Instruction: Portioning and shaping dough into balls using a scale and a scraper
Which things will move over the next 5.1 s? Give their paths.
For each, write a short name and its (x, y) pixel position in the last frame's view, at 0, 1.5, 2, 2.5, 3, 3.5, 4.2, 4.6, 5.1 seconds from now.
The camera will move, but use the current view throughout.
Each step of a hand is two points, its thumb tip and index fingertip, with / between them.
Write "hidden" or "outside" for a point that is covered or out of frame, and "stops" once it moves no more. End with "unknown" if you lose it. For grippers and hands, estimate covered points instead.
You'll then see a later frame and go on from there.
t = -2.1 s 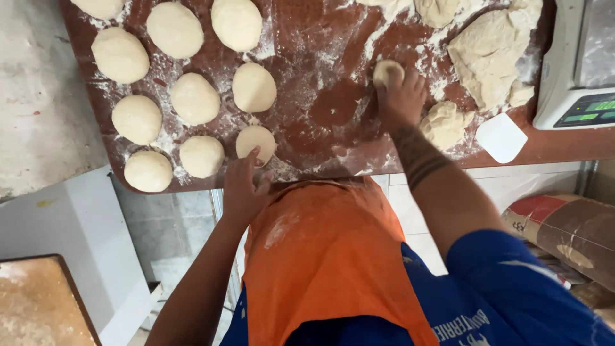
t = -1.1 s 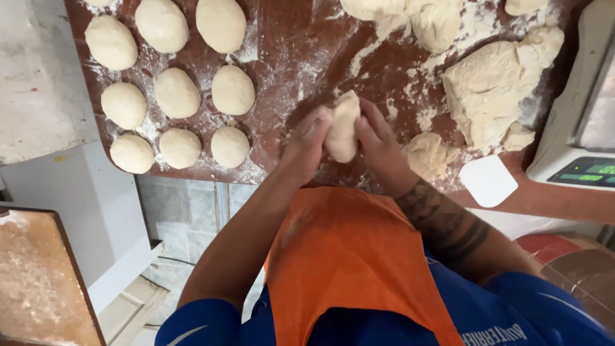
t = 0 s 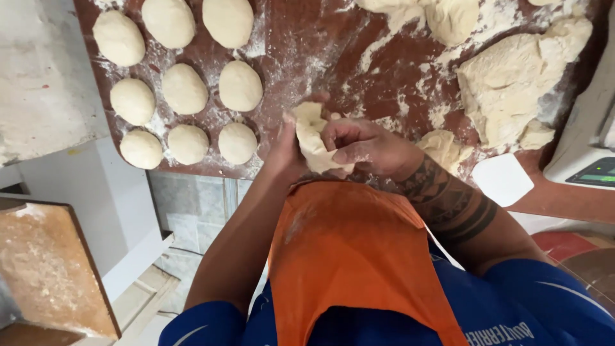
dough portion: (315, 139) (315, 141) (311, 94) (312, 126) (308, 120) (318, 138) (345, 117) (327, 127) (341, 126)
left hand: (306, 103)/(323, 106) (299, 117)/(293, 122) (251, 134)/(263, 132) (263, 130)/(263, 127) (275, 108)/(294, 106) (307, 121)/(299, 117) (302, 115)/(301, 110) (299, 102)/(316, 112) (305, 102)/(321, 108)
right hand: (336, 151)/(331, 146) (322, 113)/(323, 103) (316, 86)/(321, 72) (303, 144)/(309, 141) (342, 100)/(345, 81) (337, 105)/(319, 109) (327, 130)/(335, 118) (355, 98)/(367, 92) (387, 91)/(349, 96)

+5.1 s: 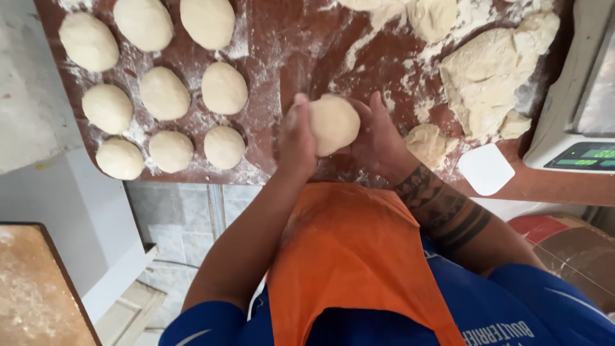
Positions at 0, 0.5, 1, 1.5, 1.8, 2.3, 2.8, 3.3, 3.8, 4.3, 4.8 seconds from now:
dough portion: (332, 124) (373, 122) (334, 126) (338, 88) (317, 93) (346, 69) (318, 103) (310, 122) (314, 122) (320, 124) (316, 133)
left hand: (295, 101)/(311, 107) (288, 117)/(294, 117) (304, 100)/(317, 106) (279, 94)/(282, 88) (286, 73)/(292, 81) (287, 77)/(289, 74) (294, 95)/(315, 77) (282, 101)/(301, 89) (287, 88)/(294, 91) (284, 117)/(306, 97) (279, 118)/(297, 103)
right hand: (378, 87)/(339, 93) (354, 123)/(363, 124) (357, 95)/(327, 98) (322, 80)/(335, 98) (328, 56)/(321, 63) (331, 64)/(338, 57) (306, 108)/(310, 79) (296, 135)/(304, 97) (310, 114)/(318, 105) (313, 113)/(319, 108) (294, 133)/(313, 124)

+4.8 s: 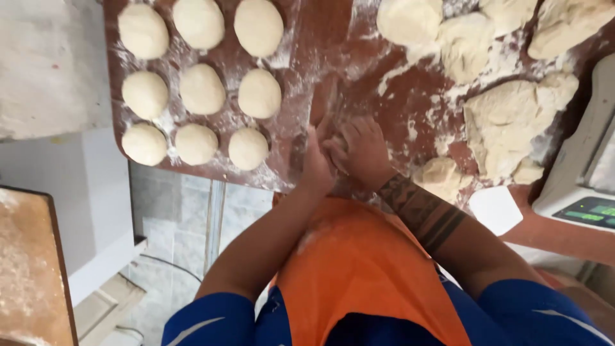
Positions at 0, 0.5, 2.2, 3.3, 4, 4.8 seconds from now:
dough portion: (341, 146) (337, 138) outside outside outside hidden
dough portion: hidden hidden outside (363, 139) (352, 157) (417, 125)
left hand: (309, 126)/(327, 115) (312, 121)/(332, 120) (248, 163)/(256, 159) (280, 185)/(293, 165) (337, 139)/(322, 126) (282, 138)/(288, 134)
right hand: (324, 142)/(343, 137) (320, 134)/(339, 133) outside (358, 150)/(361, 145) (351, 155)/(353, 136) (433, 107)/(437, 105)

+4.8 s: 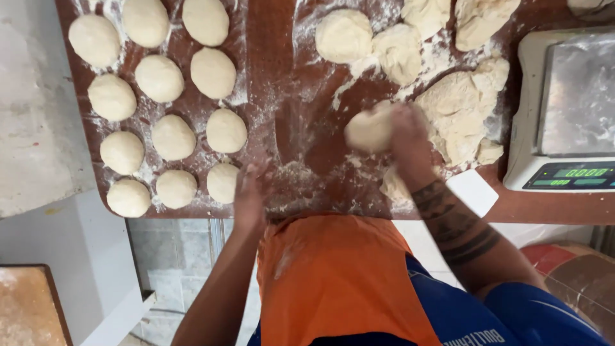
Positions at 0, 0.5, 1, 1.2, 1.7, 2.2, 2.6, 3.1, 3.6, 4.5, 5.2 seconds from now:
dough portion: (372, 129) (354, 120) (273, 168) (261, 177) (252, 185) (281, 179) (276, 176) (263, 180) (299, 171) (308, 182) (334, 173)
left hand: (255, 165)/(261, 161) (251, 194)/(254, 189) (239, 177)/(243, 167) (237, 162)/(251, 160) (251, 162)/(248, 158) (270, 170)/(268, 159) (274, 155)/(285, 161) (252, 155)/(266, 157) (260, 160)/(264, 150) (290, 164)/(292, 153) (306, 158)/(305, 154)
right hand: (381, 110)/(386, 108) (334, 135)/(350, 132) (270, 144)/(269, 158) (278, 146)/(282, 136) (274, 173)/(276, 173) (285, 177)/(294, 171) (289, 152)/(301, 154) (320, 145)/(320, 137) (294, 178)/(309, 164) (313, 173)/(324, 172) (328, 173)/(338, 167)

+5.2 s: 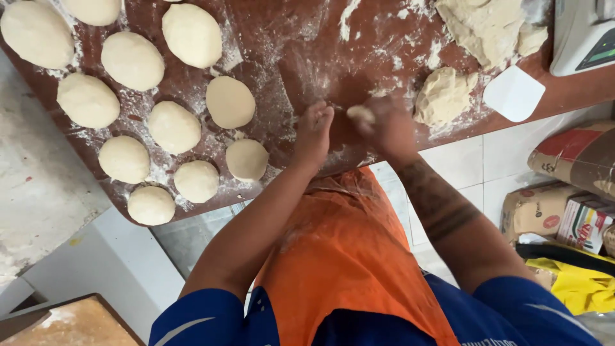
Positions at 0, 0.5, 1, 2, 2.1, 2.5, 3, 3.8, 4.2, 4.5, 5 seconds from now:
dough portion: (365, 116) (351, 132) (359, 124) (364, 127) (362, 129) (360, 121) (252, 3) outside stops
irregular dough portion: outside outside outside outside outside outside outside outside outside (356, 116) (328, 131)
left hand: (331, 108)/(324, 105) (322, 101)/(345, 77) (336, 102)/(361, 93) (331, 96)/(344, 87) (332, 95)/(345, 89) (324, 97)/(328, 90) outside outside (306, 118)/(286, 93) (342, 127)/(330, 101) (312, 147)/(305, 138)
right hand: (356, 119)/(366, 108) (337, 148)/(346, 107) (354, 128)/(364, 117) (360, 117)/(371, 113) (356, 126)/(366, 120) (353, 106)/(362, 108) (411, 44)/(419, 13) (411, 33)/(421, 10) (378, 13)/outside (363, 124)/(345, 85) outside

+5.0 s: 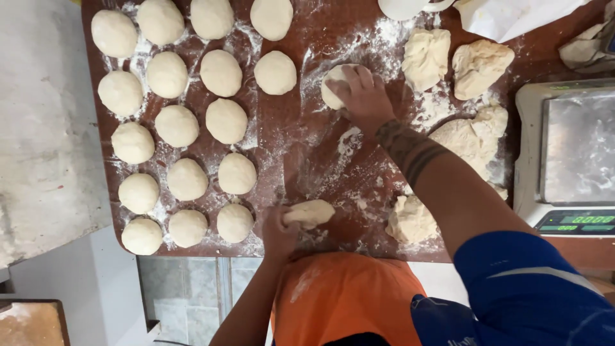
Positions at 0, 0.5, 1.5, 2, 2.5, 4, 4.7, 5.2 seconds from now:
irregular dough portion: (309, 213) (301, 183) (305, 145) stops
round flat dough portion: (341, 86) (358, 183) (350, 203) (323, 210) (350, 194) (348, 203) (341, 202) (341, 205)
left hand: (293, 223)/(289, 213) (287, 179)/(284, 175) (342, 197)/(338, 185) (320, 204)/(310, 197) (320, 195)/(321, 185) (335, 192)/(332, 187) (331, 185)/(334, 183) (331, 187)/(334, 185)
right hand: (342, 102)/(331, 77) (364, 197)/(361, 179) (358, 199)/(363, 182) (368, 210)/(355, 199) (341, 207)/(346, 197) (339, 187)/(338, 196) (350, 176)/(335, 182) (331, 191)/(341, 196)

